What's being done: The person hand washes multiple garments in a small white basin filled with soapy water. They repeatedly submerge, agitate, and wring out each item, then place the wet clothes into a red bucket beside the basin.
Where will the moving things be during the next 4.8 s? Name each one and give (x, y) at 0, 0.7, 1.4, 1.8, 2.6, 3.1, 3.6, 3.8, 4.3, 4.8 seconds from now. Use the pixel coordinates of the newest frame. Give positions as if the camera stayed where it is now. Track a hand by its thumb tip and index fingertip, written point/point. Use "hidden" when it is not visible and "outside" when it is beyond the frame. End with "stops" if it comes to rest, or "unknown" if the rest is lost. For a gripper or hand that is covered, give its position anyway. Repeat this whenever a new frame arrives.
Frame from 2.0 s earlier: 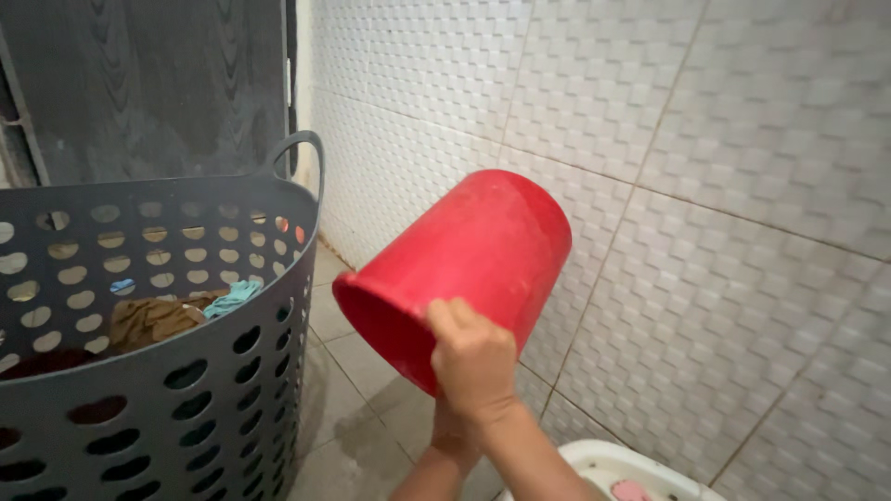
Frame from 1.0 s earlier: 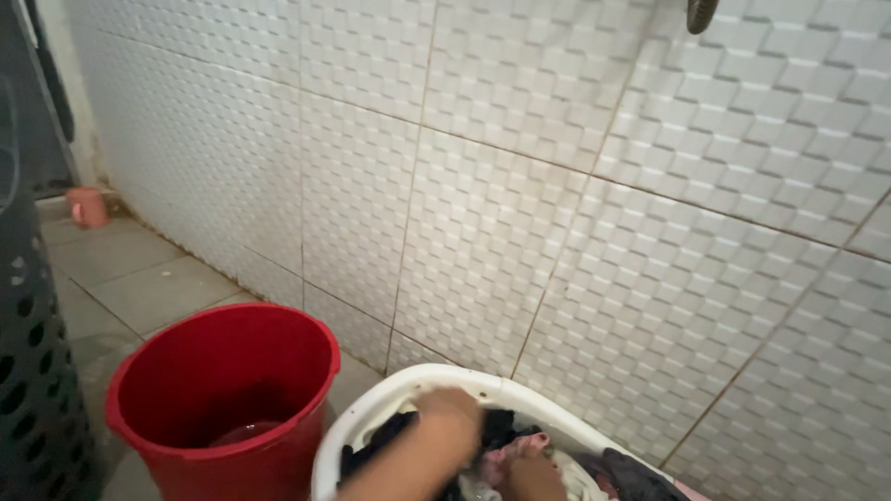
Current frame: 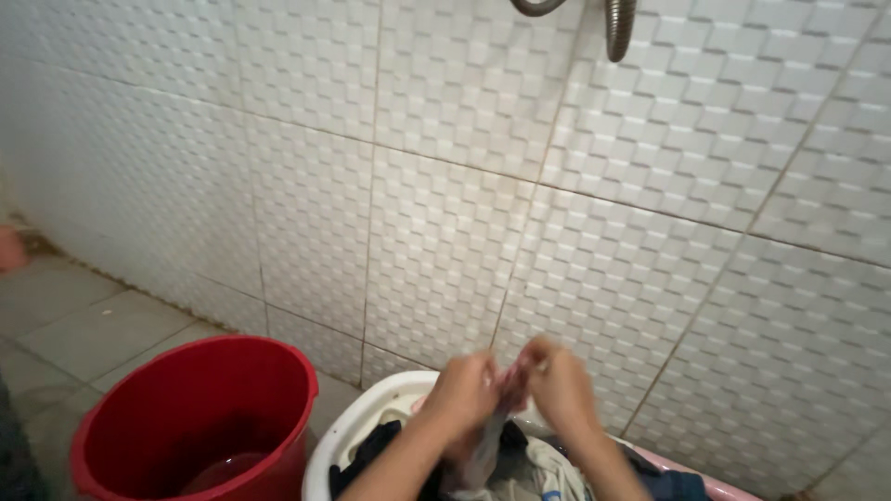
small pink and gray garment: (494, 415) (486, 387) (469, 364) (537, 375) (453, 382) (288, 388) (252, 457) stops
small black garment: (510, 443) (510, 443) hidden hidden hidden hidden (463, 441) (466, 441) (508, 369) (530, 354)
left hand: (495, 383)/(488, 383) (463, 364)/(472, 359) (447, 328)/(462, 339) (539, 393)/(535, 332) (446, 353)/(458, 367) (284, 311)/(204, 317) (459, 457)/(438, 417) (477, 464)/(440, 414) (490, 375)/(466, 359) (545, 442)/(505, 371)
right hand: (521, 370)/(522, 369) (518, 320)/(510, 320) (496, 345)/(471, 363) (545, 333)/(524, 353) (443, 374)/(453, 390) (335, 318)/(339, 307) (469, 471)/(475, 437) (466, 443)/(474, 430) (518, 285)/(546, 280) (553, 265)/(575, 261)

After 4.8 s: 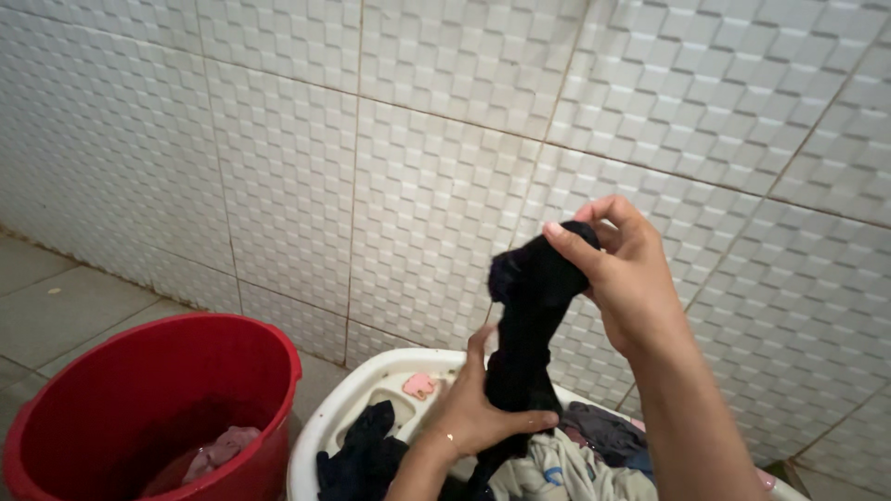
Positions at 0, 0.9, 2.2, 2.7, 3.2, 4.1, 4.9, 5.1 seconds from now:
small black garment: (529, 327) (484, 337) (321, 296) (185, 463) stops
cream garment with blue trim: (571, 473) (571, 473) hidden (517, 440) (501, 421) (415, 382) (494, 388) (499, 367)
left hand: (545, 420)/(499, 346) (470, 322)/(454, 299) (270, 261)/(260, 277) (410, 380)/(380, 345) (520, 438)/(474, 387) (359, 280)/(373, 296) (469, 328)/(475, 306) (440, 309)/(449, 289)
right hand: (559, 228)/(584, 223) (522, 300)/(486, 320) (301, 297)/(335, 270) (447, 426)/(457, 395) (485, 349)/(489, 373) (523, 454)/(514, 431) (471, 484)/(462, 415) (538, 372)/(538, 348)

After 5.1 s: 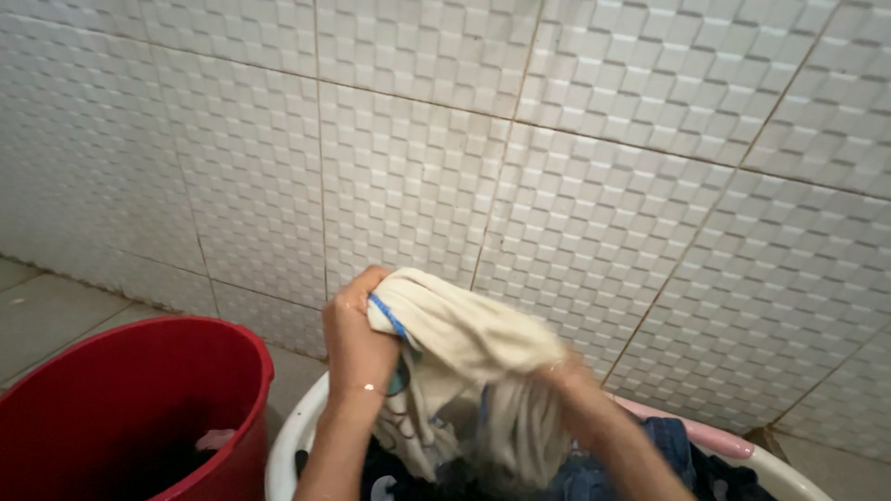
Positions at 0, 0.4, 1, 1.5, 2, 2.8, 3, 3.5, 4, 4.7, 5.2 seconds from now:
cream garment with blue trim: (466, 362) (549, 269) (452, 349) (475, 371) (523, 366) (520, 365) (501, 363) (481, 348) (222, 287) (128, 480) (128, 480)
left hand: (408, 305)/(416, 283) (557, 401)/(447, 317) (408, 304)/(418, 296) (445, 370)/(457, 359) (453, 416)/(424, 362) (509, 400)/(510, 365) (509, 395)/(513, 369) (497, 384)/(501, 351) (214, 417)/(154, 343) (487, 442)/(477, 424) (490, 416)/(486, 415)
right hand: (514, 363)/(515, 338) (618, 200)/(595, 173) (536, 392)/(490, 397) (527, 326)/(495, 324) (617, 281)/(590, 275) (572, 297)/(558, 293) (530, 287)/(521, 287) (512, 280)/(495, 266) (223, 251)/(225, 212) (506, 437)/(498, 426) (492, 446)/(493, 413)

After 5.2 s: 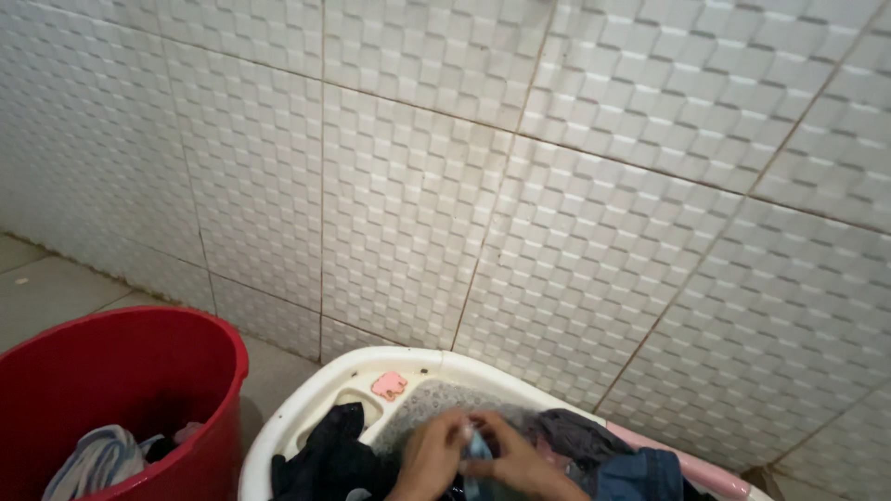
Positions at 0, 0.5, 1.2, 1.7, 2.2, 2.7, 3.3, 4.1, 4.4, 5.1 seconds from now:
light blue garment: (476, 448) (472, 315) (451, 360) (411, 355) (314, 292) (130, 445) stops
black garment with gray label: (331, 459) (331, 459) (331, 459) (331, 459) (331, 459) (292, 476) (498, 307) (487, 396) (519, 390) (484, 369)
left hand: (464, 425)/(461, 424) (395, 272)/(411, 275) (463, 327)/(456, 332) (436, 331)/(434, 344) (342, 278)/(335, 292) (226, 330)/(113, 302) (490, 418)/(456, 351) (462, 331)/(454, 322) (466, 475)/(449, 332) (462, 324)/(437, 339)
right hand: (465, 457)/(470, 423) (488, 307)/(482, 294) (483, 320)/(473, 306) (455, 342)/(461, 350) (350, 308)/(348, 296) outside/(288, 460) (555, 265)/(524, 257) (530, 339)/(499, 347) (571, 323)/(536, 331) (494, 304)/(487, 316)

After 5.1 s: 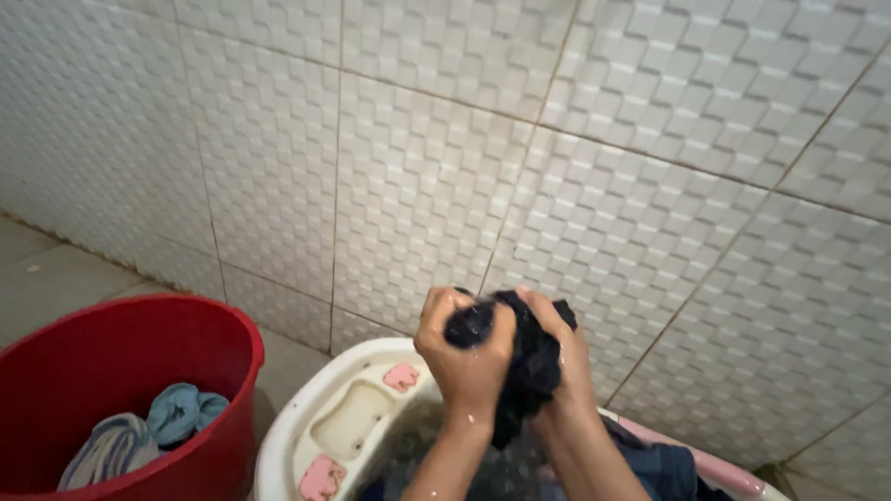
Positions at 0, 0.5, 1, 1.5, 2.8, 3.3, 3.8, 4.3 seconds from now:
black garment with gray label: (515, 351) (482, 345) (256, 274) (134, 444) stops
navy blue garment with white trim: hidden outside outside outside (559, 357) (620, 265) (463, 350) (536, 341)
left hand: (494, 306)/(470, 320) (474, 312)/(473, 326) (225, 230)/(227, 222) (361, 362)/(354, 346) (558, 293)/(509, 230) (496, 314)/(492, 291) (423, 294)/(455, 278) (483, 354)/(475, 293)
right hand: (527, 286)/(519, 299) (488, 312)/(496, 304) (277, 226)/(301, 190) (419, 478)/(416, 470) (534, 281)/(534, 265) (701, 187)/(676, 187) (555, 339)/(459, 367) (597, 305)/(554, 297)

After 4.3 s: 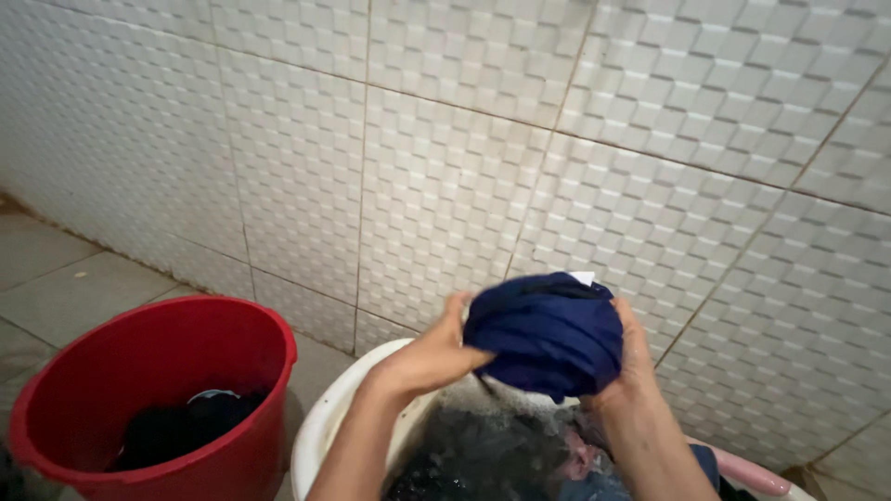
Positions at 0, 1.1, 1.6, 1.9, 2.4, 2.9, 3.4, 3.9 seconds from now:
navy blue garment with white trim: (546, 334) (476, 327) (216, 325) (201, 390) stops
small dark gray garment: hidden hidden hidden (450, 449) (524, 434) (504, 328) (462, 289) (434, 312)
left hand: (497, 346)/(488, 291) (448, 288)/(479, 287) (175, 265)/(140, 261) (402, 358)/(390, 339) (506, 400)/(491, 395) (504, 281)/(474, 266) (476, 263)/(475, 288) (390, 293)/(412, 297)
right hand: (604, 301)/(563, 295) (477, 295)/(479, 283) (226, 310)/(264, 233) (425, 377)/(431, 351) (536, 467)/(545, 409) (578, 326)/(509, 329) (501, 292)/(475, 305) (410, 304)/(421, 316)

